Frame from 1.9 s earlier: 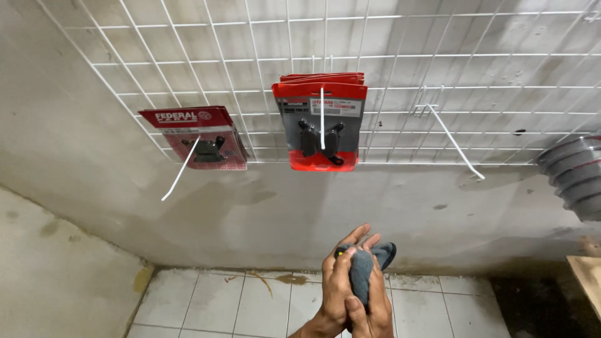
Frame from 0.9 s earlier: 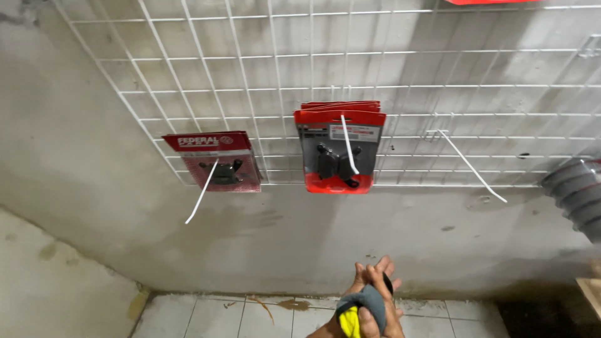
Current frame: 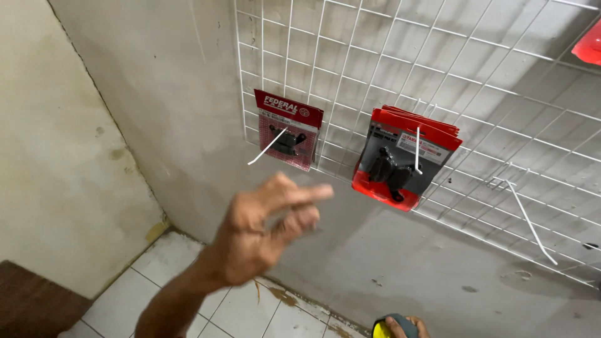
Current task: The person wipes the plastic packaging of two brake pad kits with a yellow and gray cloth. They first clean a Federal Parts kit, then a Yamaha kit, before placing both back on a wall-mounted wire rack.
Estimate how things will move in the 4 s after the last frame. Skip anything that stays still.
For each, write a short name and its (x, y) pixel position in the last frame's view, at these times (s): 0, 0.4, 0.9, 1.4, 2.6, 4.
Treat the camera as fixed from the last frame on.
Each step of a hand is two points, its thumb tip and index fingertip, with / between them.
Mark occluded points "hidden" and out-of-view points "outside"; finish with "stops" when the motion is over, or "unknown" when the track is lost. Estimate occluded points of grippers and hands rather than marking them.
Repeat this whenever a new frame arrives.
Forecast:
yellow and gray cloth: (393, 329) (350, 310) (340, 278) (311, 197) outside outside
left hand: (312, 220)/(328, 196) outside outside outside outside outside
right hand: (391, 319)/(403, 319) (351, 299)/(358, 302) (341, 270)/(352, 246) (304, 172)/(315, 174) outside outside

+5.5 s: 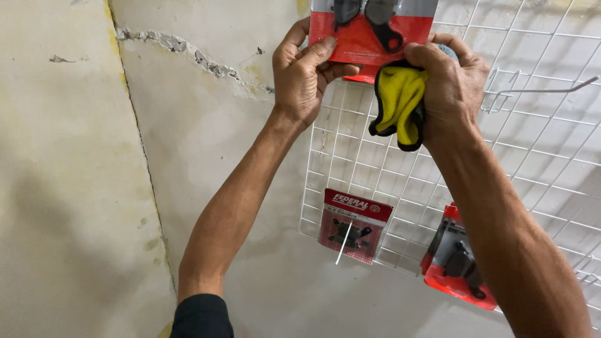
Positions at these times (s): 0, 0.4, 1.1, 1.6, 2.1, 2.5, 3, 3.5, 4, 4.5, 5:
yellow and gray cloth: (401, 103) (399, 99) (415, 161) (415, 211) (412, 218) (408, 248) (409, 299) outside outside outside outside
Yamaha brake pad kit: (372, 17) (371, 27) (412, 50) (405, 92) (401, 105) (373, 144) (378, 198) (387, 242) (401, 286) (420, 336) outside
left hand: (329, 43)/(329, 20) (330, 40)/(330, 17) (359, 101)/(360, 83) (368, 148)/(375, 127) (363, 163)/(368, 153) (354, 161)/(361, 148) (360, 219)/(369, 210) (369, 260)/(376, 250) (383, 302)/(391, 295) outside outside
right hand: (417, 51)/(422, 42) (417, 49)/(422, 39) (433, 117)/(434, 109) (421, 168)/(422, 161) (417, 175)/(420, 168) (409, 206)/(404, 198) (411, 259)/(403, 250) (418, 299)/(412, 291) outside/(427, 336) outside outside

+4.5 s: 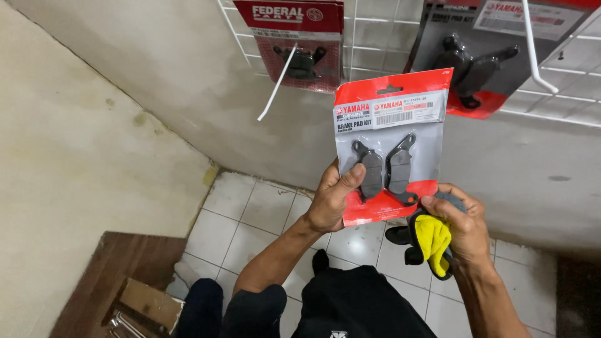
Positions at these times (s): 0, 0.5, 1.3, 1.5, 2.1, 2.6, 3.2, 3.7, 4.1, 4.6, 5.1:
yellow and gray cloth: (430, 239) (449, 278) (550, 289) (482, 253) (478, 238) (483, 236) (480, 275) (519, 264) (458, 253) (458, 245) (484, 260)
Yamaha brake pad kit: (391, 148) (414, 188) (454, 227) (462, 229) (466, 230) (467, 228) (448, 212) (437, 221) (437, 228) (441, 233) (428, 227)
left hand: (360, 171)/(373, 163) (385, 198)/(399, 199) (426, 217)/(448, 220) (427, 215)/(455, 228) (432, 217)/(453, 228) (439, 211)/(456, 215) (417, 199)/(443, 203) (413, 203)/(432, 209) (417, 213)/(430, 220) (428, 240)/(438, 228) (415, 234)/(422, 226)
right hand: (431, 202)/(425, 191) (445, 239)/(448, 232) outside (453, 259)/(476, 257) (456, 238)/(474, 235) (458, 236)/(473, 232) (487, 276)/(503, 264) outside/(549, 253) (447, 276)/(504, 240) (446, 289)/(461, 240) (546, 269)/(520, 254)

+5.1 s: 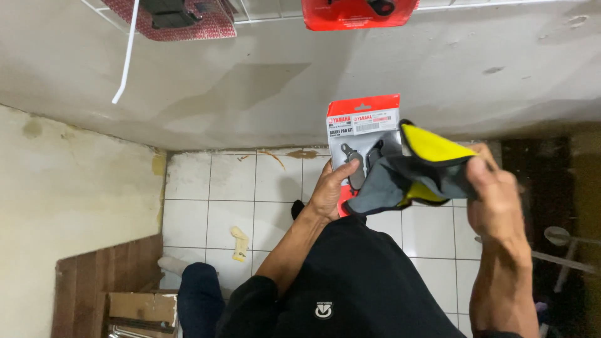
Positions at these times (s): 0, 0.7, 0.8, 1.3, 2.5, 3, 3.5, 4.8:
yellow and gray cloth: (421, 171) (405, 167) (413, 140) (401, 145) (391, 139) (393, 143) (458, 154) (405, 175)
Yamaha brake pad kit: (365, 154) (391, 152) (398, 166) (390, 152) (385, 153) (381, 151) (362, 141) (372, 153)
left hand: (354, 166)/(361, 154) (357, 148)/(380, 156) (368, 166)/(388, 178) (360, 152)/(383, 156) (356, 157)/(373, 151) (344, 154)/(357, 164) (322, 145)/(345, 137) (367, 182)/(362, 171)
right hand: (474, 164)/(453, 153) (372, 217)/(387, 165) (379, 185)/(402, 127) (379, 174)/(379, 139) (385, 172)/(374, 145) (385, 177)/(374, 150) (468, 166)/(464, 165) (399, 158)/(405, 161)

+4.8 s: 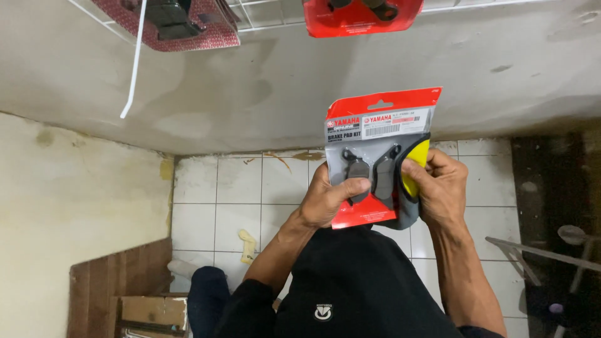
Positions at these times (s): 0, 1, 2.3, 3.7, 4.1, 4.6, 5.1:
yellow and gray cloth: (411, 178) (422, 164) (402, 180) (396, 198) (395, 187) stops
Yamaha brake pad kit: (377, 158) (379, 182) (360, 167) (351, 144) (355, 146) (348, 143) (348, 142)
left hand: (372, 187)/(367, 175) (370, 203)/(365, 194) (358, 184)/(349, 178) (363, 165)/(346, 148) (371, 170)/(349, 148) (364, 169)/(342, 147) (366, 173)/(350, 153)
right hand: (405, 161)/(411, 163) (402, 152)/(416, 136) (384, 170)/(389, 173) (400, 195)/(391, 190) (376, 183)/(385, 176) (374, 187)/(383, 183) (373, 185)/(381, 181)

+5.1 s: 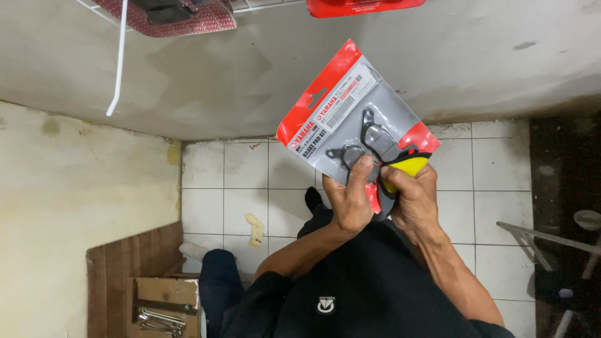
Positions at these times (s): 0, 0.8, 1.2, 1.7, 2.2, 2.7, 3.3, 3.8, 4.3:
yellow and gray cloth: (402, 175) (425, 165) (430, 160) (437, 178) (465, 154) (487, 134) (445, 155) (441, 147) (452, 118)
Yamaha brake pad kit: (357, 128) (346, 122) (378, 133) (400, 134) (420, 162) (402, 177) (409, 151) (406, 161) (402, 178)
left hand: (375, 162)/(358, 140) (360, 157)/(348, 135) (382, 166)/(374, 173) (395, 162)/(383, 169) (404, 191)/(398, 189) (382, 199)/(383, 188) (398, 182)/(390, 178) (392, 190)/(390, 164) (396, 196)/(403, 154)
right hand: (383, 174)/(391, 169) (415, 154)/(420, 162) (413, 153)/(420, 146) (420, 170)/(427, 167) (453, 121)/(466, 122) (514, 101)/(509, 135) (409, 184)/(401, 165) (406, 190)/(386, 159) (412, 161)/(402, 118)

